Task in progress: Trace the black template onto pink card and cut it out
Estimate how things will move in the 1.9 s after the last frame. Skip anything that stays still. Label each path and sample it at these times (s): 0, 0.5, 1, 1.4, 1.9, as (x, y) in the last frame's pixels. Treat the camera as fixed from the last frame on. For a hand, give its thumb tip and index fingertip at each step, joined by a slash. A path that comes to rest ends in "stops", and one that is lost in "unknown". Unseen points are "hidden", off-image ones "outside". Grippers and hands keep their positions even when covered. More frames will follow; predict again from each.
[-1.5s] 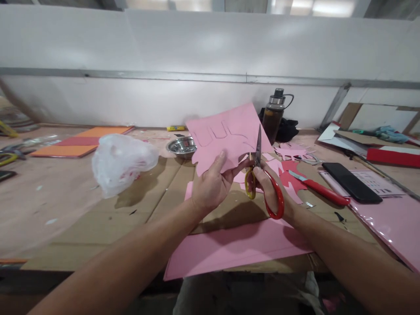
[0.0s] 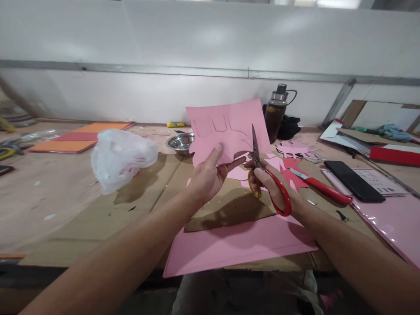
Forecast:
right hand: (253, 169)/(250, 175) (252, 169)/(247, 167) (251, 170)/(247, 170) stops

